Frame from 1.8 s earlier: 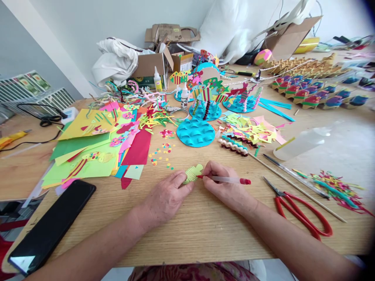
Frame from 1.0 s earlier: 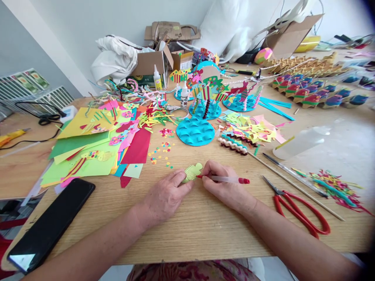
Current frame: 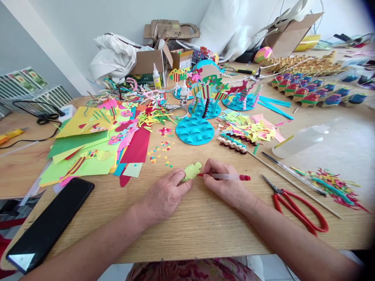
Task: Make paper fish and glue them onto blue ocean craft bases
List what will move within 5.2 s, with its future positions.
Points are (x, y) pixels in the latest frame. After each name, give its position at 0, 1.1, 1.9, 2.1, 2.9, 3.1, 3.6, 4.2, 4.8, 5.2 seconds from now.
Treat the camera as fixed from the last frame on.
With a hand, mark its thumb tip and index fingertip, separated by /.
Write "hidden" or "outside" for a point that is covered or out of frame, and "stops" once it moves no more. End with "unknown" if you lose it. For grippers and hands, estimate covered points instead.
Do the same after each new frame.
right hand: (208, 175)/(207, 177) (202, 170)/(200, 168) (202, 170)/(201, 170) (204, 169)/(203, 169) (209, 175)/(207, 176) stops

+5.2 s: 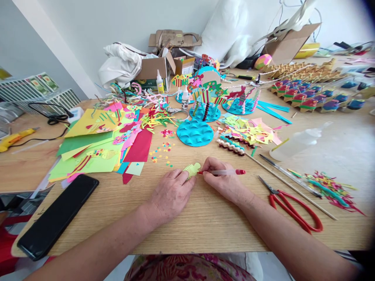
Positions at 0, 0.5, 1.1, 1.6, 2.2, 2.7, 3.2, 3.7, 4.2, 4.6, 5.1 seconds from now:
red and clear pen: (221, 173) (222, 172) (222, 171) (223, 171) (224, 169) (222, 162) (213, 162) stops
right hand: (207, 173)/(206, 175) (209, 173)/(208, 174) (208, 172)/(207, 174) (209, 172)/(208, 174) (207, 168)/(207, 169) (203, 166)/(205, 165) (198, 167)/(200, 167) stops

